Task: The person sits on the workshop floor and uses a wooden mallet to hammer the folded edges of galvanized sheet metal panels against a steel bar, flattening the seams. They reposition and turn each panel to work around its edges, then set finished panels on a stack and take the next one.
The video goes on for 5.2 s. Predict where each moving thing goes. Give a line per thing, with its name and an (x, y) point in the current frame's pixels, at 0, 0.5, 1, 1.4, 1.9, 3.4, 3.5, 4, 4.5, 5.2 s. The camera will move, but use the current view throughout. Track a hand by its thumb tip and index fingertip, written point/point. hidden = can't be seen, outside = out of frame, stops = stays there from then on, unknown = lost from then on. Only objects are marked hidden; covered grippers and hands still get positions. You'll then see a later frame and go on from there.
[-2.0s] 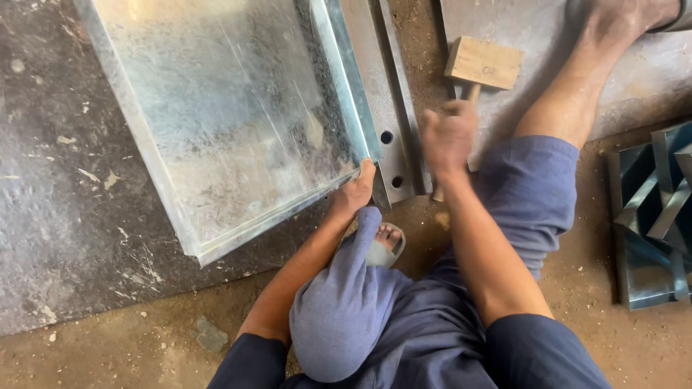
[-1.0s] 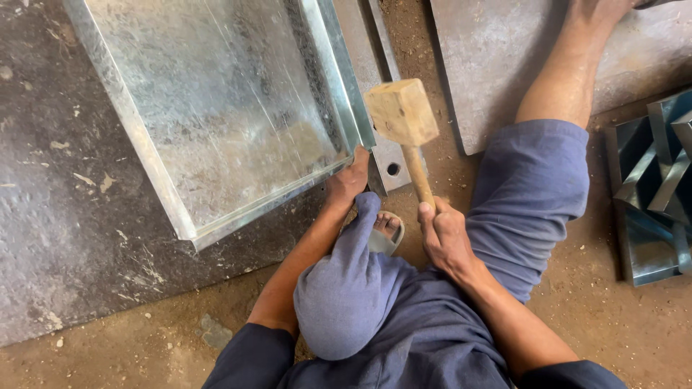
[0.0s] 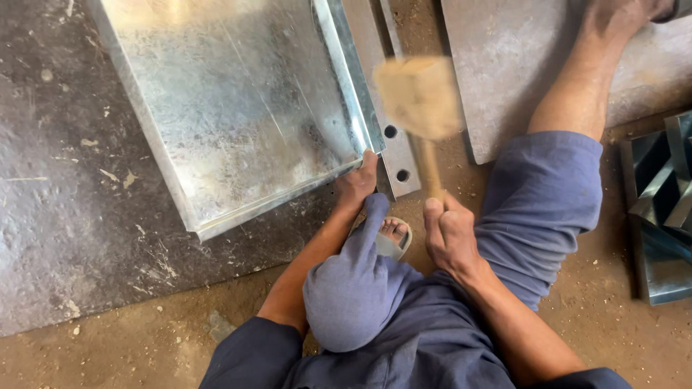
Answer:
square galvanized metal panel with folded edges: (236, 86) (236, 81) (230, 76) (251, 70) (277, 68) (263, 79) (264, 78) (275, 72) (266, 75) (255, 82)
wooden mallet: (421, 116) (504, 95) (432, 131) (415, 107) (402, 58) (401, 25) (400, 25) outside outside (385, 58)
left hand: (370, 153)/(371, 155) (369, 153)/(371, 153) (366, 152)/(367, 153) (378, 152)/(376, 152) (324, 170)/(318, 132) outside outside outside outside outside
right hand: (433, 205)/(430, 217) (448, 194)/(439, 205) (439, 208)/(434, 224) (429, 184)/(433, 212) (375, 136)/(378, 146) (403, 113)/(419, 132) (403, 113)/(418, 131) (418, 75)/(416, 96) (404, 56)/(409, 83) (430, 131)/(436, 154)

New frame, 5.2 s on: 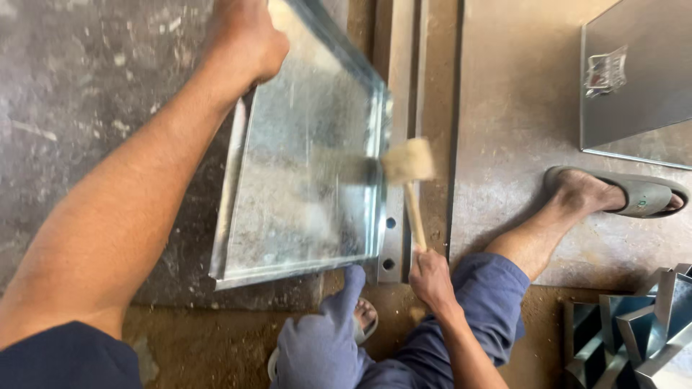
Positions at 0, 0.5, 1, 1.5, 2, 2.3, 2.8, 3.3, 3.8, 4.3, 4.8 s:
square galvanized metal panel with folded edges: (308, 151) (304, 154) (301, 161) (304, 160) (298, 159) (297, 152) (290, 152) stops
wooden mallet: (408, 173) (449, 106) (457, 104) (421, 148) (422, 169) (424, 162) (442, 151) (492, 247) (428, 230) (415, 243) (468, 207)
left hand: (266, 37)/(258, 23) (247, 46)/(234, 10) (237, 50)/(225, 19) (244, 42)/outside (250, 159)/(228, 113) (228, 158)/(199, 122) (225, 162)/(209, 140) (220, 170)/(214, 149) (222, 167)/(216, 147) stops
right hand: (425, 240)/(423, 261) (427, 193)/(414, 208) (422, 187)/(414, 193) (403, 204)/(405, 221) (377, 231)/(395, 253) (405, 221)/(404, 248) (422, 249)/(413, 264) (426, 295)/(416, 307) (409, 314)/(403, 331) (406, 322)/(401, 342) (422, 270)/(410, 289)

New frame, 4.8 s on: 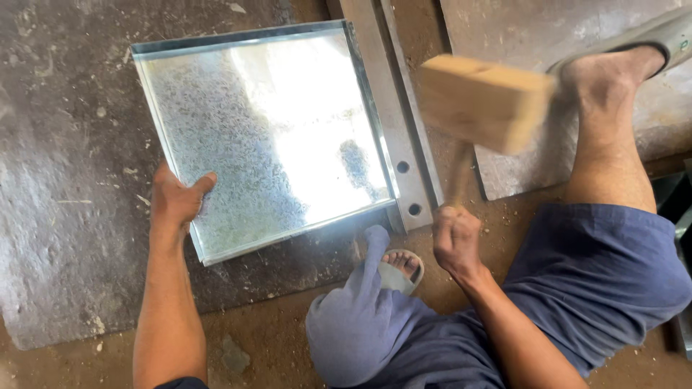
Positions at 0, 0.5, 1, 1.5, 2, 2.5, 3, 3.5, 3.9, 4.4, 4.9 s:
square galvanized metal panel with folded edges: (267, 137) (274, 138) (275, 145) (277, 144) (279, 144) (276, 143) (296, 136) stops
wooden mallet: (478, 117) (433, 60) (389, 54) (435, 4) (400, 10) (399, 34) (424, 145) (433, 175) (430, 189) (502, 213) (495, 209)
left hand: (213, 176)/(194, 157) (214, 176)/(196, 155) (212, 178)/(195, 159) (214, 177)/(199, 161) (213, 176)/(197, 160) (213, 180)/(198, 165) (276, 159)/(245, 138) (375, 118)/(378, 101) (375, 118)/(376, 107) (374, 117)/(375, 111) (374, 119)/(374, 114)
right hand: (447, 205)/(442, 228) (435, 163)/(434, 189) (413, 138)/(415, 153) (419, 111)/(416, 140) (408, 101)/(410, 129) (414, 126)/(418, 152) (441, 215)/(450, 237) (442, 258)/(448, 270) (444, 275)/(444, 281) (457, 279)/(450, 290) (458, 279)/(451, 294)

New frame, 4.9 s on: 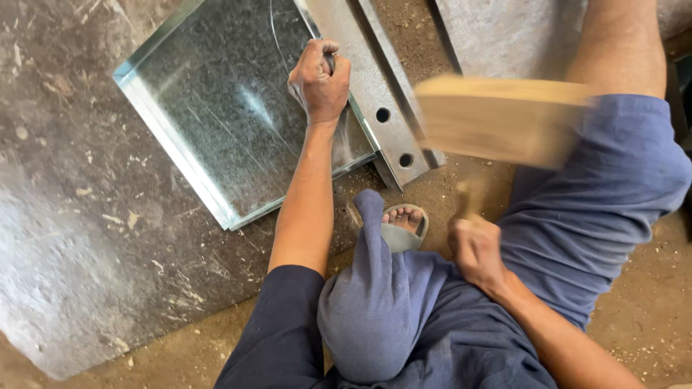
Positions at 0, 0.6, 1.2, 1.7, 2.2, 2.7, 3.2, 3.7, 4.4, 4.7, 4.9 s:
wooden mallet: (495, 134) (463, 117) outside outside outside outside outside outside outside outside (470, 52)
left hand: (335, 58)/(333, 52) (335, 51)/(333, 40) (338, 41)/(299, 4) (340, 41)/(300, 7) (340, 41)/(301, 7) (339, 38)/(300, 4) (338, 39)/(299, 4) (308, 35)/(282, 4) (307, 42)/(281, 8) stops
right hand: (466, 220)/(461, 236) (461, 210)/(462, 233) (393, 35)/(401, 74) (388, 29)/(398, 66) (393, 3)/(389, 46) outside/(391, 31) outside/(403, 0) (423, 29)/(418, 66) (442, 122)/(438, 143) (475, 142)/(466, 157) (471, 158)/(464, 182)

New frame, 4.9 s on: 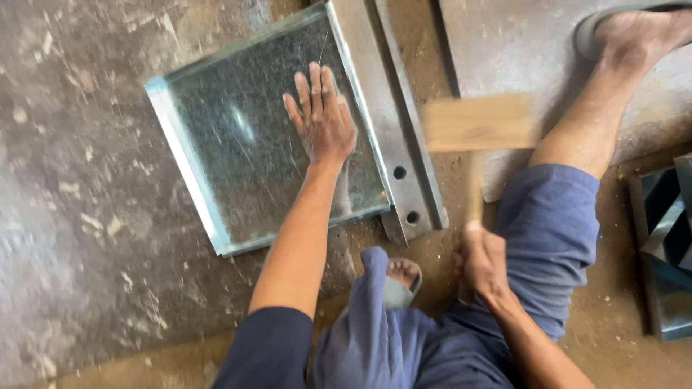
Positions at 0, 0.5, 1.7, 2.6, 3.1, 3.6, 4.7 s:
square galvanized metal panel with folded edges: (270, 132) (269, 134) (270, 137) (269, 137) (269, 137) (269, 141) (306, 121)
wooden mallet: (479, 138) (458, 175) (571, 89) (521, 3) (391, 23) (450, 53) (467, 116)
left hand: (337, 100)/(323, 69) (337, 102)/(322, 71) (341, 95)/(326, 63) (340, 95)/(330, 63) (339, 94)/(328, 61) (342, 91)/(327, 61) (325, 224)/(338, 199)
right hand: (469, 228)/(459, 249) (462, 250)/(454, 271) (474, 182)/(460, 200) (459, 117)/(442, 140) (430, 98)/(426, 123) (447, 124)/(445, 145) (470, 213)/(471, 217)

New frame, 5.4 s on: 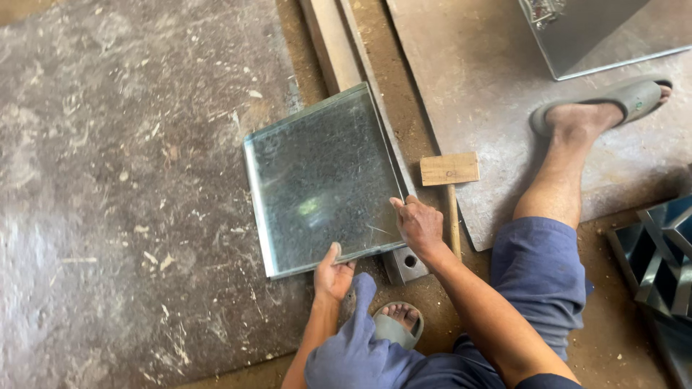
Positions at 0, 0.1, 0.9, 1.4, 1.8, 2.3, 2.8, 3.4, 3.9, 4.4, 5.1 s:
square galvanized metal panel with folded edges: (328, 182) (316, 187) (281, 185) (267, 188) (268, 189) (271, 187) (275, 177) (272, 179) (279, 181) (290, 184) (302, 176)
wooden mallet: (450, 179) (450, 179) (450, 179) (452, 183) (447, 187) (404, 236) (412, 188) (455, 235) (415, 211) (407, 172) (407, 144)
left hand: (331, 241)/(334, 239) (331, 247)/(332, 243) (386, 248)/(383, 239) (379, 256)/(382, 253) (382, 253)/(383, 254) (379, 251)/(381, 245) (380, 244)/(379, 243) (379, 240)/(377, 237) (383, 246)/(382, 246) (272, 215)/(284, 196) (228, 106)/(208, 67)
right hand: (395, 202)/(407, 217) (396, 207)/(404, 217) (376, 209)/(383, 221) (441, 232)/(457, 228) (450, 247)/(452, 267) (429, 296)/(432, 307) (427, 266)/(427, 276) (443, 294)/(441, 308) (431, 266)/(436, 294) (385, 234)/(394, 242) (404, 209)/(411, 221)

